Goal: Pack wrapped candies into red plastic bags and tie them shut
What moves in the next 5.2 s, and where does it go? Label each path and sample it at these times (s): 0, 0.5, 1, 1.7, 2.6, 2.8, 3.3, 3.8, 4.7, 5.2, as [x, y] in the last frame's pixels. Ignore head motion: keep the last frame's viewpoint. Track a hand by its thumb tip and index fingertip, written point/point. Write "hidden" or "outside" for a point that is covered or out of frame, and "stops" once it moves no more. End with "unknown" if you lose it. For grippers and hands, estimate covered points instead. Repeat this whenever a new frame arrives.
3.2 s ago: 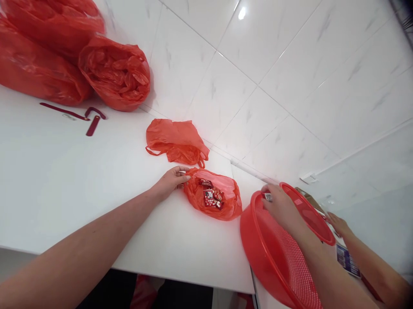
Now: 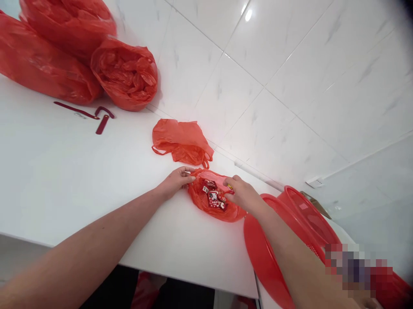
red plastic bag: [216, 196] [216, 195] [217, 195] [217, 195] [216, 197] [221, 197] [228, 195] [231, 186] [230, 200] [222, 202]
large red perforated basket: [290, 256] [294, 253] [301, 263] [303, 257] [287, 247] stops
handful of wrapped candies: [229, 188] [224, 199] [224, 199] [224, 199] [224, 199] [224, 199] [224, 199] hidden hidden hidden
left hand: [197, 178]/[196, 172] [198, 178]/[196, 173] [199, 179]/[196, 173] [198, 178]/[196, 173] [202, 186]/[195, 169] [213, 184]/[213, 174] [222, 164]/[217, 155] [207, 155]/[202, 148] [194, 173]/[190, 153] [220, 186]/[220, 180]
right hand: [230, 194]/[226, 187] [250, 216]/[250, 200] [263, 281]/[252, 251] [271, 239]/[272, 224] [235, 212]/[238, 205] [239, 213]/[241, 206] [250, 212]/[243, 215] [285, 170]/[270, 165] [263, 202]/[272, 193] [238, 191]/[230, 186]

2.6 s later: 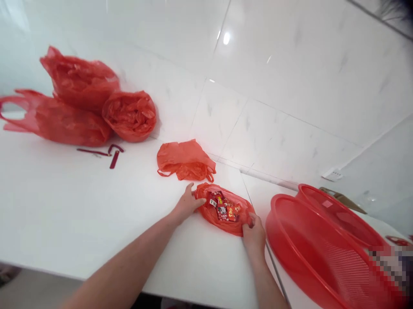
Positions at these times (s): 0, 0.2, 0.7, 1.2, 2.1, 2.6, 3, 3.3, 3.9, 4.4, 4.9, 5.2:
red plastic bag: [224, 209] [229, 208] [234, 205] [233, 196] [235, 210] [229, 214] [226, 217] [227, 222] [224, 224] [229, 230] [223, 230] [224, 231]
left hand: [207, 200]/[199, 185] [218, 197]/[216, 187] [220, 176]/[216, 168] [205, 171]/[200, 165] [195, 190]/[190, 171] [224, 198]/[223, 192] [218, 199]/[220, 198] [224, 205]/[228, 202] [218, 196]/[220, 198] [231, 222]/[226, 192] [219, 199]/[219, 196] [222, 202]/[223, 204]
right hand: [248, 223]/[249, 214] [251, 223]/[253, 215] [260, 219]/[255, 225] [280, 171]/[266, 169] [268, 207]/[277, 196] [242, 200]/[235, 196] [250, 198]/[248, 202] [233, 205]/[235, 204] [233, 202]/[226, 193] [231, 200]/[226, 203] [232, 204]/[224, 202] [224, 209]/[223, 203]

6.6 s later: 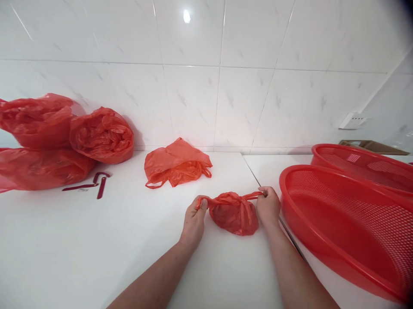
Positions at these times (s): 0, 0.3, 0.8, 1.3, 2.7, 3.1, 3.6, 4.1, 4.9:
red plastic bag: [233, 214] [231, 216] [224, 226] [109, 214] [44, 229] stops
red plastic bag: [185, 173] [185, 173] [185, 173] [185, 173] [202, 192] [203, 208] [203, 232] [194, 244] [216, 194]
left hand: [205, 199]/[213, 203] [197, 198]/[201, 195] [219, 229]/[224, 207] [99, 218]/[101, 207] [193, 178]/[189, 173] [183, 201]/[174, 190] [168, 247]/[162, 233] [148, 231]/[151, 233] [167, 198]/[172, 196]
right hand: [261, 196]/[258, 190] [249, 196]/[246, 191] [222, 204]/[219, 197] [221, 205]/[217, 204] [223, 201]/[218, 197] [237, 225]/[229, 214] [246, 237]/[240, 220] [251, 227]/[245, 216] [280, 213]/[282, 198]

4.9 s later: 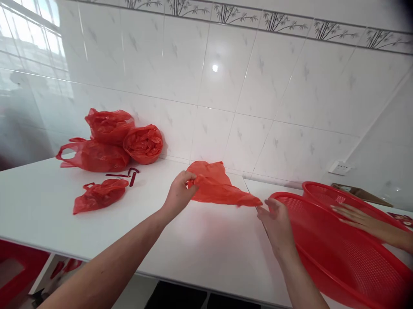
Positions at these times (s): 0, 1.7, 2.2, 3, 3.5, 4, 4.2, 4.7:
red plastic bag: [223, 191] [227, 228] [233, 232] [233, 247] [231, 238] [234, 235] [232, 229] [235, 230]
large red perforated basket: [339, 253] [339, 253] [339, 253] [339, 253] [339, 253] [339, 253] [339, 253] [376, 274]
left hand: [196, 184]/[198, 184] [202, 218]/[210, 207] [195, 244]/[200, 250] [207, 235]/[223, 216] [212, 226]/[226, 218] [218, 233]/[229, 232] [216, 216]/[218, 210] [215, 221]/[219, 209]
right hand: [262, 209]/[266, 204] [239, 257]/[240, 250] unknown

